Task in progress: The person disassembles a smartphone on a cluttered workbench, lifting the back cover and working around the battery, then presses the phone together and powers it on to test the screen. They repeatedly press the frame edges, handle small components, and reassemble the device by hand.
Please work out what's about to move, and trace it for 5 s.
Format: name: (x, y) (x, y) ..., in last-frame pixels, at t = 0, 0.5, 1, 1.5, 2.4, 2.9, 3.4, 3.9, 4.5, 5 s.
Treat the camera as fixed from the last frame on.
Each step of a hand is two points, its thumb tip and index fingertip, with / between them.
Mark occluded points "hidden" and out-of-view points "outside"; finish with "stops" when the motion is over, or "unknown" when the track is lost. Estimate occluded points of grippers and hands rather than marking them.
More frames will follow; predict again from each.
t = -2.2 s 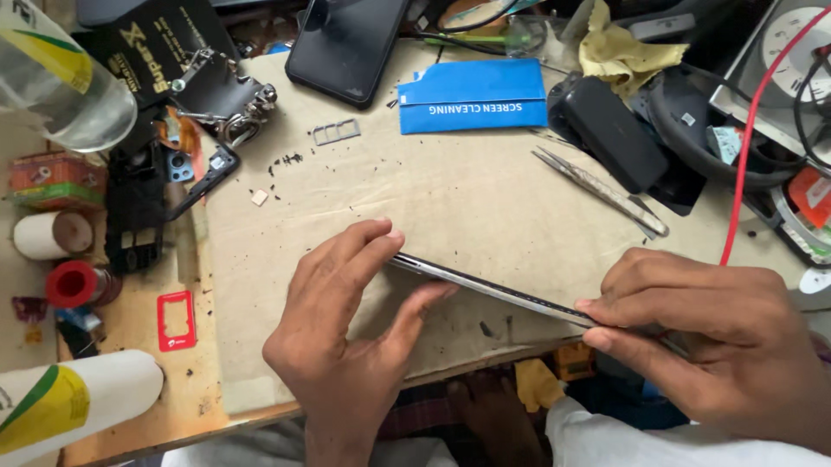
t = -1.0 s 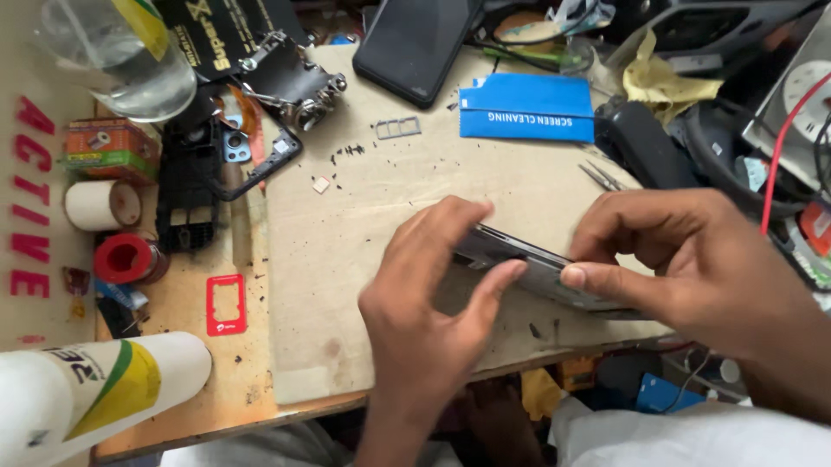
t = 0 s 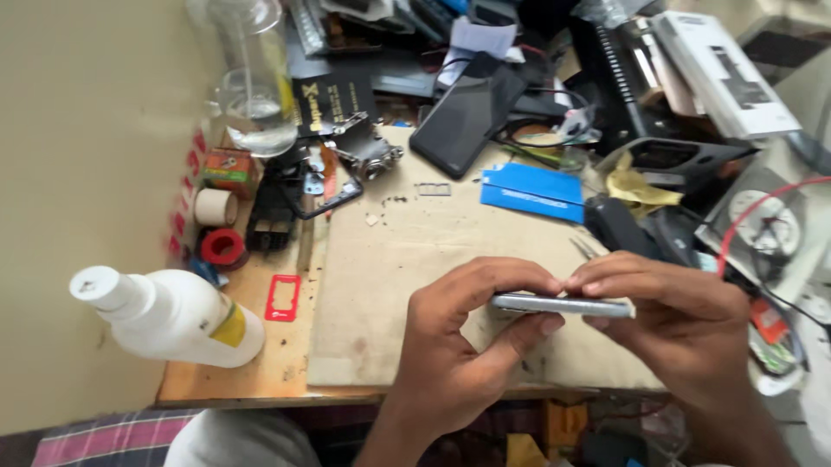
Oppo smartphone with exposed battery and grey frame: (561, 305) (630, 374) (600, 256) (534, 298) (565, 294) (579, 316) (616, 312) (658, 316) stops
left hand: (554, 323)/(545, 281) (648, 382)/(642, 362) outside outside (534, 323)/(532, 307) (559, 341)/(547, 316) (616, 338)/(609, 321) (663, 359)/(644, 331) (668, 363)/(647, 335) (679, 368)/(656, 338)
right hand: (594, 323)/(592, 289) (652, 383)/(669, 356) (697, 268)/(703, 250) (598, 316)/(615, 294) (620, 290)/(645, 240) (617, 297)/(629, 244) (627, 311)/(644, 243) (672, 335)/(651, 237) (682, 337)/(656, 240) (686, 340)/(656, 248)

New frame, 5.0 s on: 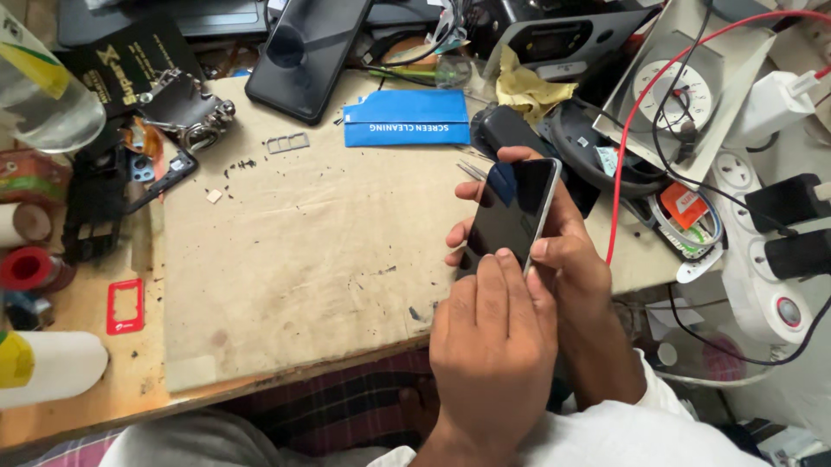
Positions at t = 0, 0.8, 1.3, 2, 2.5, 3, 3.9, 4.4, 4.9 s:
Oppo smartphone with exposed battery and grey frame: (506, 231) (505, 230) (507, 224) (512, 237) (459, 242) (452, 245) (393, 198) (422, 279) (422, 276)
left hand: (532, 278)/(502, 251) (533, 273)/(502, 248) (533, 263)/(503, 239) (529, 288)/(485, 249) (427, 278)/(466, 287) (416, 324)/(448, 266) (417, 255)/(402, 219) (367, 271)/(359, 236) (370, 276)/(369, 253)
right hand: (528, 247)/(506, 153) (537, 240)/(506, 153) (540, 236)/(506, 152) (555, 228)/(508, 142) (525, 198)/(437, 114) (504, 213)/(434, 128) (473, 240)/(466, 231) (498, 275)/(495, 257) (476, 276)/(475, 253)

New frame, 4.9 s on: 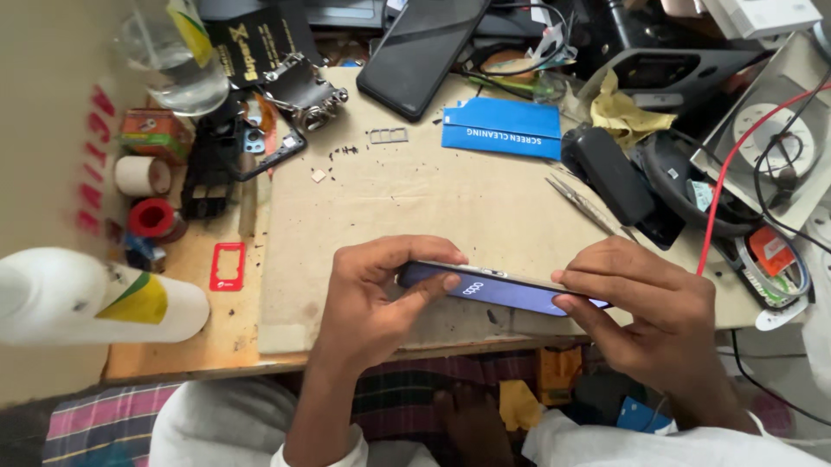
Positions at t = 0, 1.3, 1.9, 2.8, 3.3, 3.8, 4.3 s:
Oppo smartphone with exposed battery and grey frame: (504, 288) (469, 257) (556, 274) (481, 283) (521, 311) (509, 278) (502, 282)
left hand: (453, 280)/(456, 258) (366, 217)/(401, 239) (512, 293)/(520, 251) (452, 300)/(454, 266) (464, 343)/(461, 325) (460, 331)/(435, 313) (424, 357)/(431, 312)
right hand: (556, 297)/(561, 274) (562, 234)/(523, 226) (595, 285)/(592, 243) (506, 305)/(508, 248) (543, 334)/(531, 301) (504, 347)/(494, 312) (491, 355)/(479, 318)

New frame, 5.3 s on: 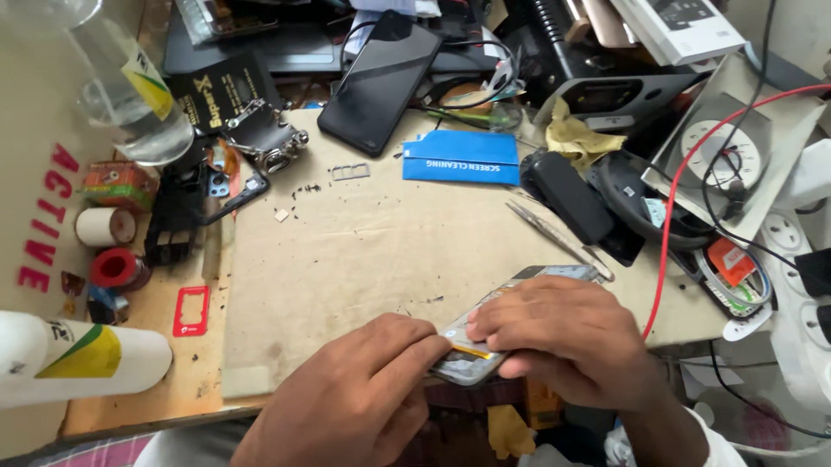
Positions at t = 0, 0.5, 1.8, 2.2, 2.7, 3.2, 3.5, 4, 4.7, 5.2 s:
Oppo smartphone with exposed battery and grey frame: (506, 322) (479, 317) (443, 280) (440, 288) (435, 282) (363, 289) (338, 233) (322, 205) (328, 199) (332, 196)
small grey razor blade: hidden hidden (581, 258) (589, 247) (592, 256) (438, 295) (418, 235) (397, 202) (406, 200) (406, 212)
left hand: (414, 394)/(441, 342) (408, 375)/(425, 326) (461, 387)/(520, 310) (434, 374)/(514, 319) (465, 375)/(513, 259) (452, 334)/(326, 248) (427, 288)/(291, 189) (403, 275)/(286, 145) (370, 227)/(293, 146) (372, 220)/(296, 144)
right hand: (497, 371)/(499, 340) (455, 356)/(463, 320) (588, 277)/(594, 255) (597, 260)/(598, 250) (592, 268)/(578, 261) (457, 305)/(440, 301) (433, 245)/(426, 250) (411, 195)/(403, 214) (420, 194)/(421, 218) (419, 207)/(416, 242)

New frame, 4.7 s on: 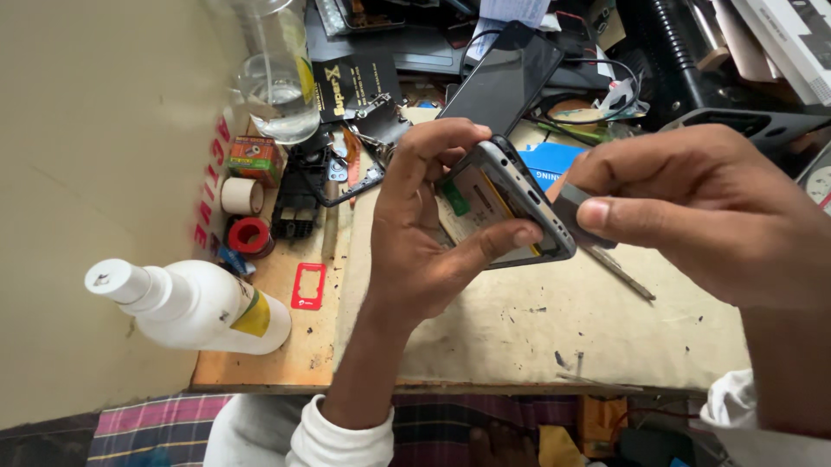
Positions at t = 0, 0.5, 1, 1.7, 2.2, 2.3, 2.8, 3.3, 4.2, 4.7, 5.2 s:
Oppo smartphone with exposed battery and grey frame: (500, 205) (502, 203) (475, 194) (462, 194) (473, 187) (473, 185) (491, 192) (562, 209) (573, 302) (559, 299) (563, 293)
small grey razor blade: (579, 217) (589, 229) (559, 227) (538, 204) (530, 204) (534, 215) (520, 273) (520, 273) (520, 273) (520, 273) hidden
left hand: (536, 238)/(477, 150) (536, 231)/(477, 148) (503, 209)/(433, 135) (484, 198)/(445, 137) (497, 191)/(455, 143) (497, 196)/(450, 144) (494, 179)/(483, 127) (557, 192)/(557, 160) (604, 301)/(607, 300) (572, 322)/(582, 310) (580, 309)/(584, 288)
right hand: (597, 212)/(579, 235) (603, 225)/(582, 260) (577, 236)/(547, 224) (537, 216)/(520, 198) (531, 218)/(518, 203) (539, 226)/(529, 216) (530, 265)/(526, 208) (579, 228)/(600, 160) (622, 330)/(694, 308) (686, 314)/(682, 301) (643, 318)/(644, 288)

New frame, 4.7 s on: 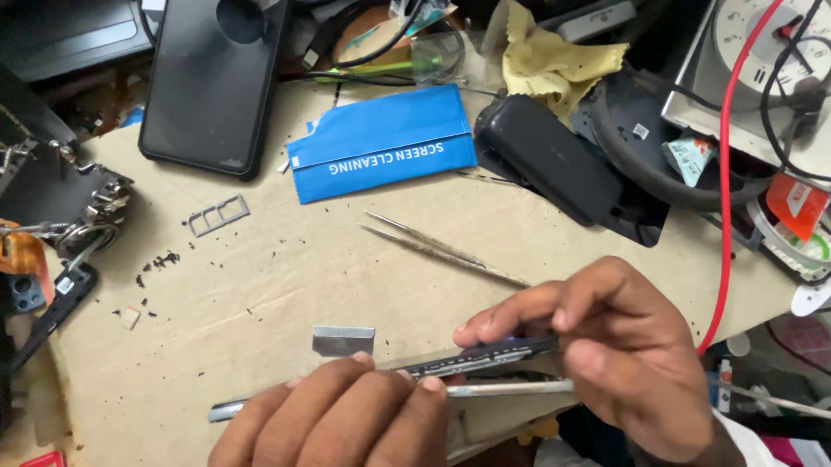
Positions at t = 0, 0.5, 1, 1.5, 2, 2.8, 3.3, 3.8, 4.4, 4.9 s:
Oppo smartphone with exposed battery and grey frame: (396, 384) (399, 373) (401, 375) (392, 348) (407, 355) (393, 356) (388, 359) (395, 353) (389, 360) (401, 355)
left hand: (435, 390)/(431, 391) (434, 379)/(415, 370) (435, 372)/(419, 359) (427, 331)/(405, 306) (443, 309)/(436, 292) (448, 320)/(442, 314) (438, 323)/(436, 307) outside/(477, 462) (499, 455)/(507, 453) (518, 449)/(518, 444)
right hand: (575, 342)/(567, 318) (527, 348)/(517, 307) (515, 328)/(513, 306) (529, 320)/(502, 260) (538, 335)/(518, 286) (508, 461)/(518, 348) (516, 451)/(520, 345) (555, 372)/(538, 326) (557, 353)/(568, 324) (546, 360)/(554, 332)

